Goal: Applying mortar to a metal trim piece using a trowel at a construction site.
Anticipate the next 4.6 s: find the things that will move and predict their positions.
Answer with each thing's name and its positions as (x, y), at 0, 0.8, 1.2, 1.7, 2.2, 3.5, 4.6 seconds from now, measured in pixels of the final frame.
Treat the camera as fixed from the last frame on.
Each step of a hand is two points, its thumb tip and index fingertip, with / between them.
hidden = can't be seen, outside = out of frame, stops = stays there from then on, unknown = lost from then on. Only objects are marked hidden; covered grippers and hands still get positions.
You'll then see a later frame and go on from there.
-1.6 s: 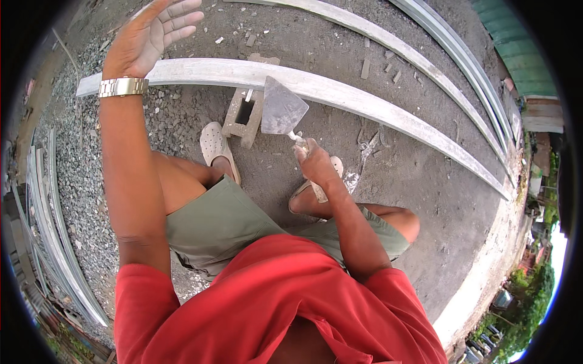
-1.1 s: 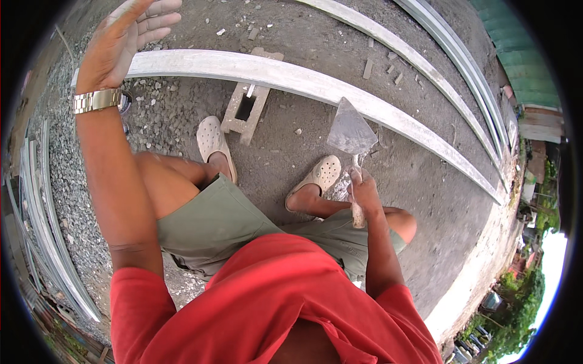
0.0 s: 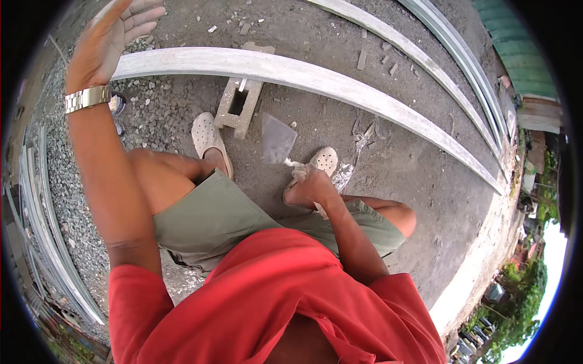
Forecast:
pointed metal trowel: (284, 153) (333, 126) (301, 113) (245, 92) (369, 122) (303, 123) (374, 116)
long white-coated metal trim piece: (305, 76) (305, 76) (305, 76) (305, 76) (305, 76) (284, 70) (228, 54)
left hand: outside outside outside outside (288, 107)/(290, 84) (203, 67)/(217, 49) (210, 109)/(220, 74)
right hand: (296, 179)/(304, 170) (333, 156)/(340, 156) (311, 142)/(319, 142) (259, 119)/(271, 117) (363, 150)/(357, 155) (310, 142)/(316, 143) (376, 138)/(382, 124)

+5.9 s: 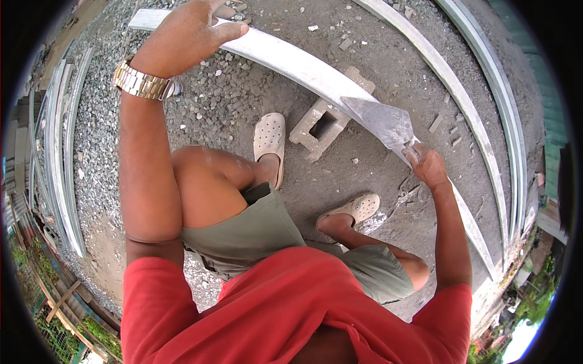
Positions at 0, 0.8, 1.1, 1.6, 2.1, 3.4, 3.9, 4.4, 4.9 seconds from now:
pointed metal trowel: (390, 127) (339, 90) (341, 97) (399, 164) (450, 190) (405, 129) (442, 196) (431, 172) (438, 194)
left hand: (239, 32)/outside (267, 33)/outside (267, 32)/outside (275, 32)/outside (286, 47)/(288, 15) (357, 52)/(359, 18) (303, 41)/(306, 10) (330, 43)/(332, 13) (311, 41)/(316, 10)
right hand: (408, 154)/(414, 148) (356, 113)/(365, 109) (352, 128)/(359, 129) (388, 186)/(388, 187) (436, 199)/(431, 201) (392, 141)/(392, 148) (434, 197)/(426, 201) (419, 180)/(414, 185) (432, 203)/(425, 208)

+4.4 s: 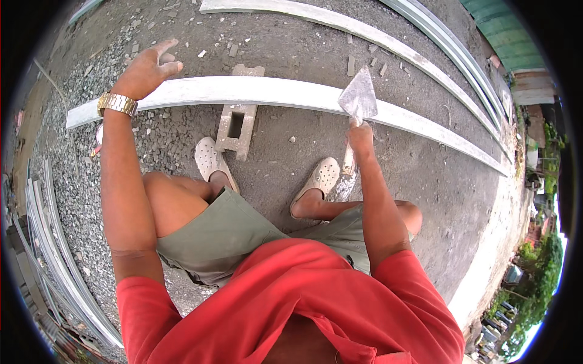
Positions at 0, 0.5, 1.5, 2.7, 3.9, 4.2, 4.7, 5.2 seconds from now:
pointed metal trowel: (358, 106) (383, 121) (325, 92) (361, 95) (387, 114) (322, 89) (316, 87) (401, 121)
left hand: (179, 66)/(175, 43) (167, 74)/(163, 49) (187, 69)/(183, 45) (190, 62)/(186, 37) (178, 78)/(177, 53) (195, 69)/(196, 45) (185, 73)/(185, 49) (174, 77)/(175, 54)
right hand: (350, 119)/(352, 127) (383, 132)/(380, 141) (320, 110)/(330, 116) (346, 107)/(354, 117) (380, 126)/(383, 134) (322, 117)/(332, 119) (324, 116)/(335, 112) (396, 136)/(402, 141)

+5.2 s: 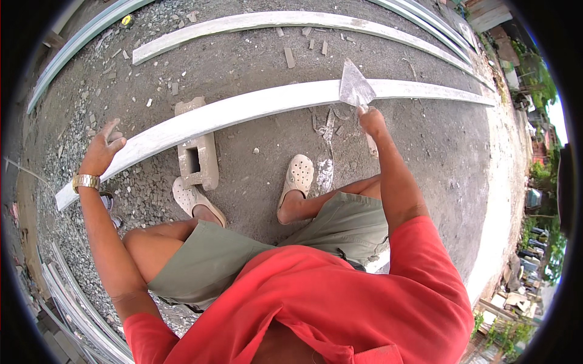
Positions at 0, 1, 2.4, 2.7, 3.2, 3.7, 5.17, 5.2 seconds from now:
pointed metal trowel: (357, 92) (356, 87) (330, 86) (369, 71) (392, 80) (399, 103) (379, 102) (381, 102)
left hand: (122, 141)/(117, 120) (123, 138)/(117, 114) (139, 123)/(136, 100) (137, 122)/(133, 100) (124, 132)/(120, 110) (114, 142)/(108, 120) (154, 119)/(151, 95) (156, 119)/(154, 94)
right hand: (357, 109)/(367, 112) (356, 95)/(362, 108) (351, 105)/(358, 103) (382, 88)/(391, 86) (393, 99)/(401, 101) (387, 107)/(383, 113) (348, 117)/(351, 121) (357, 115)/(358, 119)

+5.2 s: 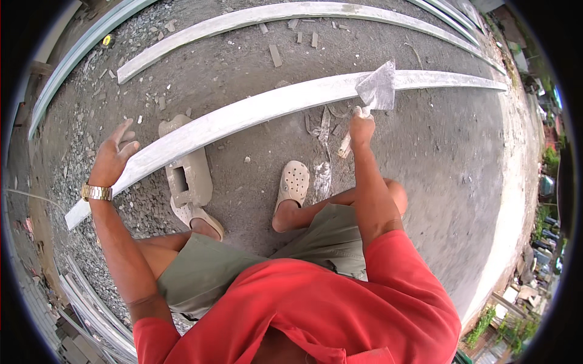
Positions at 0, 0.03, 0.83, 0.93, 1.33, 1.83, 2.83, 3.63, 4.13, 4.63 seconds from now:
pointed metal trowel: (374, 95) (378, 95) (372, 81) (336, 81) (382, 83) (352, 81) (314, 87) (334, 86) (331, 79) (272, 92)
left hand: (132, 149)/(126, 124) (133, 148)/(128, 123) (122, 154)/(117, 128) (126, 148)/(120, 125) (128, 148)/(123, 123) (133, 141)/(128, 117) (127, 148)/(122, 123) (126, 148)/(120, 123) (127, 147)/(123, 123) (138, 138)/(134, 112)
right hand: (341, 113)/(345, 117) (351, 110)/(354, 114) (355, 95)/(357, 103) (322, 106)/(331, 109) (364, 93)/(362, 101) (339, 102)/(346, 106) (301, 116)/(310, 118) (321, 108)/(328, 111) (323, 103)/(330, 106) (267, 125)/(278, 126)

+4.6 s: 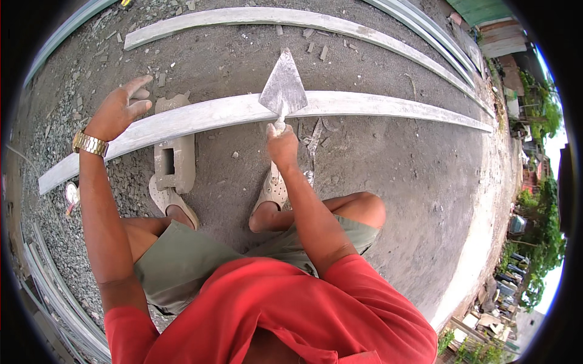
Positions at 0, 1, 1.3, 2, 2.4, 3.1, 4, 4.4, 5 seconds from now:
pointed metal trowel: (283, 96) (369, 111) (339, 102) (367, 110) (370, 111) (368, 107) (368, 109) (348, 103) (360, 119)
left hand: (145, 105)/(147, 76) (151, 103)/(152, 78) (152, 103)/(154, 78) (137, 108)/(138, 83) (139, 107)/(141, 81) (146, 103)/(149, 76) (142, 107)/(144, 80) (135, 110)/(137, 83) (139, 106)/(141, 80)
right hand: (271, 126)/(280, 130) (349, 124)/(349, 129) (324, 126)/(330, 130) (345, 121)/(345, 127) (343, 123)/(347, 128) (348, 126)/(352, 131) (349, 125)/(352, 131) (333, 131)/(341, 134) (335, 133)/(336, 138)

